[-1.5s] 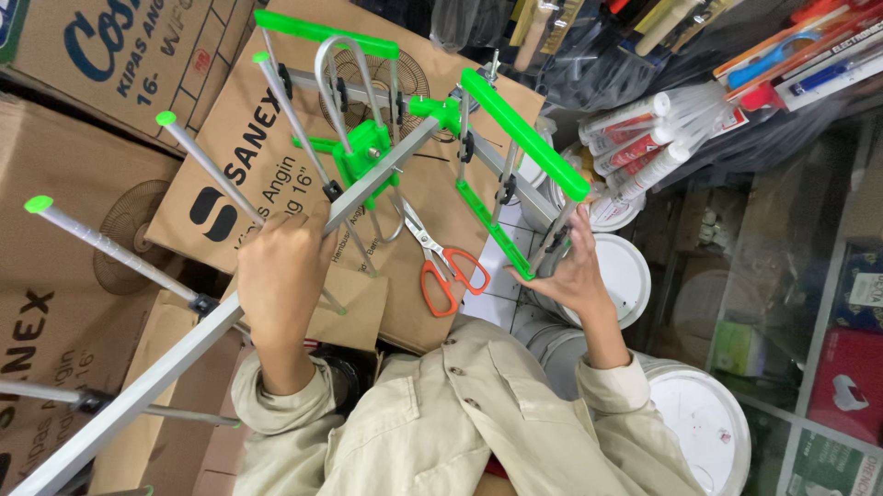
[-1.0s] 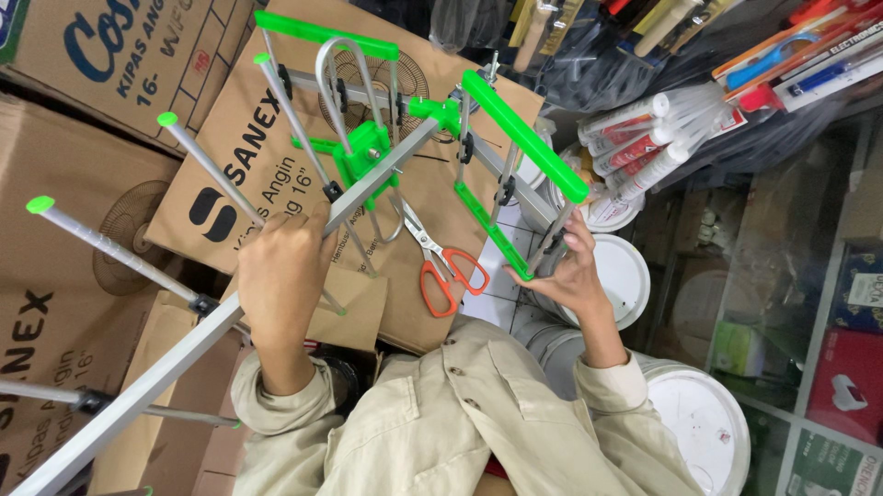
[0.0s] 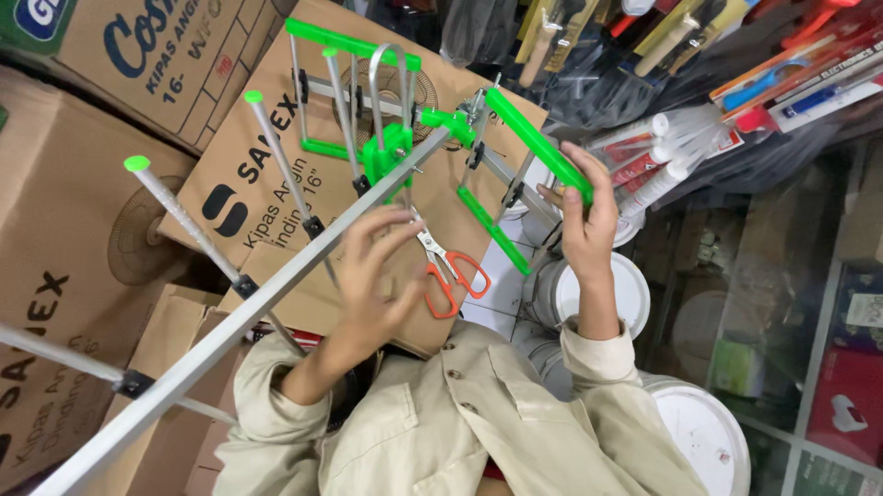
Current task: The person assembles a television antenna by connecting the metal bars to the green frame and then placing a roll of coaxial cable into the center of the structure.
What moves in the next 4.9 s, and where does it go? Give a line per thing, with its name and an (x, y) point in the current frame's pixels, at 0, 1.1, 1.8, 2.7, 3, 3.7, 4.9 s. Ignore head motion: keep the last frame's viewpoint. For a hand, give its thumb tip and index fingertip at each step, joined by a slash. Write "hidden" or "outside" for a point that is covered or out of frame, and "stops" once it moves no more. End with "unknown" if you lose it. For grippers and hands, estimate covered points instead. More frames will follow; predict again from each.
TV antenna with green plastic frame: (379, 190) (365, 196) (353, 189) (387, 188) (398, 197) (343, 238) (295, 306)
left hand: (423, 262)/(413, 217) (441, 181)/(482, 202) (472, 217)/(474, 218) (386, 177)/(300, 103) (394, 189)/(300, 118) (332, 237)/(229, 154) (265, 341)/(64, 466)
right hand: (570, 184)/(574, 152) (545, 192)/(542, 174) (533, 210)/(528, 184) (555, 256)/(552, 249) (575, 300)/(574, 295) (508, 332)/(510, 331) (417, 175)/(411, 156)

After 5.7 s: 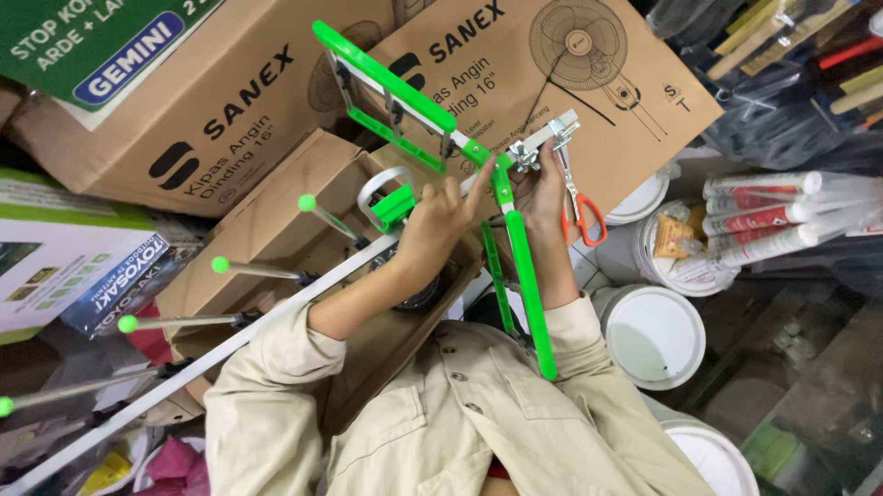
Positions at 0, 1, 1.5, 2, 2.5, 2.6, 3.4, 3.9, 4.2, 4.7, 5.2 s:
TV antenna with green plastic frame: (396, 236) (412, 221) (364, 270) (304, 302) (279, 315) (280, 316) (279, 289) (280, 283) (281, 291) (325, 282) (419, 220)
open brown cardboard box: (345, 282) (345, 282) (345, 282) (345, 282) (320, 334) (324, 332) (344, 314) (338, 326) (345, 316) (356, 317) (377, 312)
left hand: (458, 215)/(487, 159) (471, 190)/(520, 131) (407, 237)/(446, 183) (343, 270)/(381, 211) (324, 285)/(367, 223) (320, 285)/(365, 223) (320, 256)/(363, 203) (325, 234)/(370, 179) (333, 242)/(392, 188) (390, 232)/(448, 191) (500, 176)/(542, 134)
right hand: (553, 136)/(534, 136) (573, 127)/(548, 130) (507, 156)/(489, 152) (461, 182)/(449, 166) (449, 256)/(442, 217) (447, 254)/(444, 206) (464, 216)/(471, 210) (459, 239)/(447, 194) (476, 228)/(461, 190) (460, 213)/(451, 213) (475, 211)/(471, 183)

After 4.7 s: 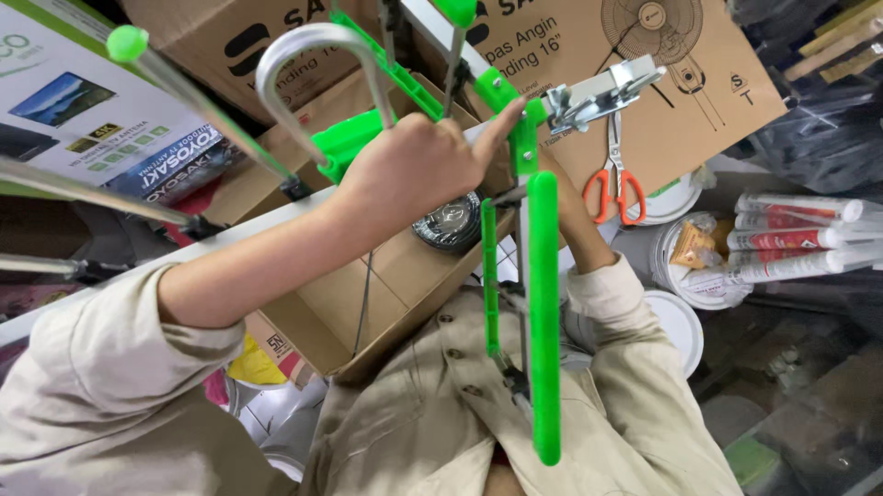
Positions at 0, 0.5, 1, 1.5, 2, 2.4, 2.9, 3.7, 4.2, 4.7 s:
TV antenna with green plastic frame: (366, 182) (471, 140) (302, 250) (279, 264) (290, 254) (292, 246) (287, 249) (300, 246) (286, 252) (290, 248)
plastic-wrapped roll of black coaxial cable: (448, 216) (448, 216) (448, 216) (448, 216) (440, 194) (376, 177) (375, 171) (375, 171) (375, 171) (406, 198)
open brown cardboard box: (386, 234) (407, 228) (380, 211) (370, 210) (397, 233) stops
screwdriver with stars-and-stripes handle: (454, 139) (454, 139) (454, 139) (454, 139) (454, 139) (454, 139) (454, 139) (442, 163) hidden hidden
left hand: (444, 140)/(518, 100) (571, 102)/(632, 57) (345, 204)/(393, 152) (306, 225)/(359, 168) (321, 212)/(371, 163) (318, 212)/(370, 161) (322, 210)/(373, 163) (328, 215)/(379, 163) (317, 213)/(366, 154) (322, 217)/(371, 159)
right hand: (506, 154)/(495, 154) (523, 152)/(525, 121) (515, 165)/(516, 127) (510, 180)/(504, 132) (475, 222)/(458, 167) (430, 181)/(430, 176) (481, 209)/(473, 199) (416, 135)/(413, 122) (445, 245)/(405, 199) (435, 230)/(415, 192)

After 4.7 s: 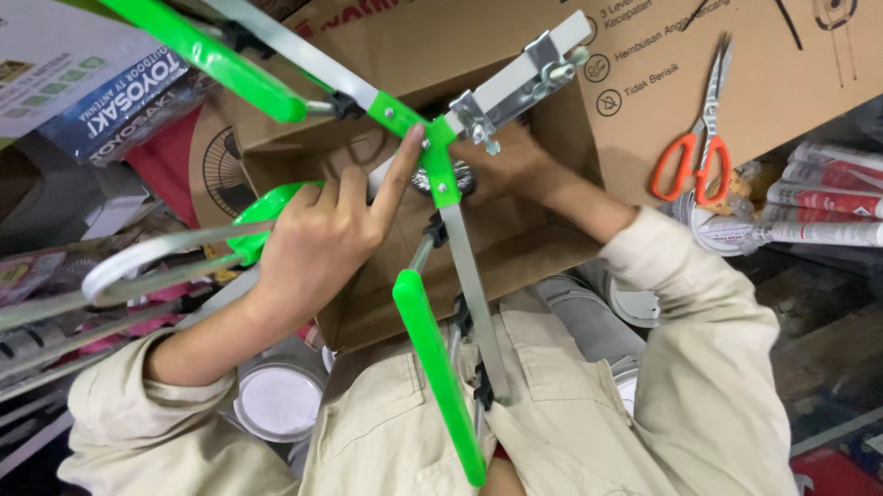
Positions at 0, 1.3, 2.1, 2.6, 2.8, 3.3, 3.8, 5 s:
TV antenna with green plastic frame: (304, 237) (305, 244) (302, 236) (305, 240) (305, 236) (303, 242) (302, 247) (275, 257)
plastic-wrapped roll of black coaxial cable: (441, 168) (509, 162) (635, 100) (497, 190) (492, 210) (515, 193) (622, 172) (629, 114)
left hand: (342, 195)/(412, 128) (344, 187)/(415, 126) (343, 181)/(409, 117) (349, 185)/(415, 121) (347, 187)/(414, 121) (352, 188)/(418, 128) (352, 197)/(411, 127) (169, 241)/(94, 235)
right hand: (464, 198)/(445, 150) (516, 181)/(537, 120) (643, 125)/(641, 92) (489, 190)/(505, 140) (492, 218)/(477, 165) (521, 205)/(528, 154) (642, 176)/(607, 78) (688, 117)/(609, 20)

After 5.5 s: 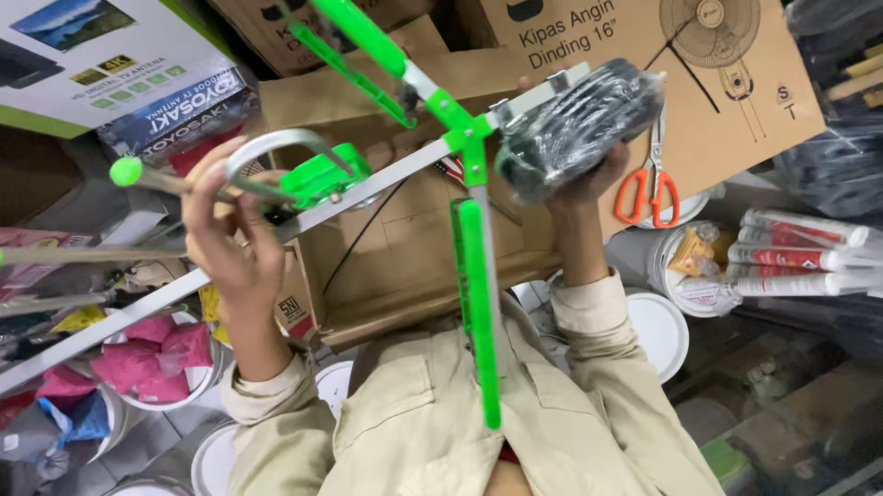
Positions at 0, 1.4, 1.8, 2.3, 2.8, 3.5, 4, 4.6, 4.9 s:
TV antenna with green plastic frame: (338, 203) (307, 227) (316, 222) (412, 187) (584, 109) (539, 88) (544, 103) stops
plastic-wrapped roll of black coaxial cable: (579, 130) (516, 189) (549, 184) (640, 173) (791, 157) (805, 244) (592, 202) (595, 170) (518, 162)
left hand: (250, 188)/(217, 165) (194, 234)/(143, 223) (186, 220)/(142, 210) (320, 162)/(331, 127) (513, 74)/outside (527, 39)/outside (527, 104)/(595, 26) (397, 151)/(371, 131) (404, 123)/(368, 46)
right hand: (624, 142)/(588, 74) (552, 187)/(525, 147) (568, 171)/(544, 132) (649, 161)/(628, 124) (738, 158)/(716, 119) (824, 277)/(831, 213) (611, 232)/(610, 200) (613, 201)/(628, 174) (549, 187)/(554, 149)

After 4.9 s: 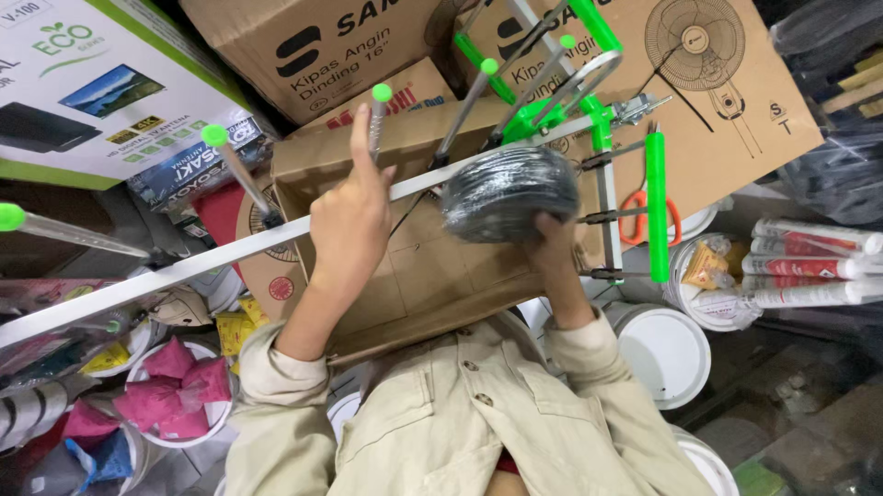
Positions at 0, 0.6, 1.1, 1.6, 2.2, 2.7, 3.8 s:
TV antenna with green plastic frame: (524, 142) (543, 129) (544, 135) (531, 126) (538, 129) (525, 127) (516, 129)
plastic-wrapped roll of black coaxial cable: (509, 194) (483, 164) (509, 148) (502, 165) (510, 169) (504, 186) (477, 174)
left hand: (393, 169)/(354, 107) (411, 126)/(382, 55) (395, 125)/(378, 35) (370, 140)/(340, 50) (389, 126)/(342, 62) (383, 127)/(325, 67) (464, 175)/(431, 98)
right hand: (540, 216)/(543, 180) (517, 155)/(508, 138) (549, 126)/(532, 109) (546, 188)/(523, 159) (527, 196)/(538, 153) (505, 206)/(519, 129) (477, 170)/(477, 116)

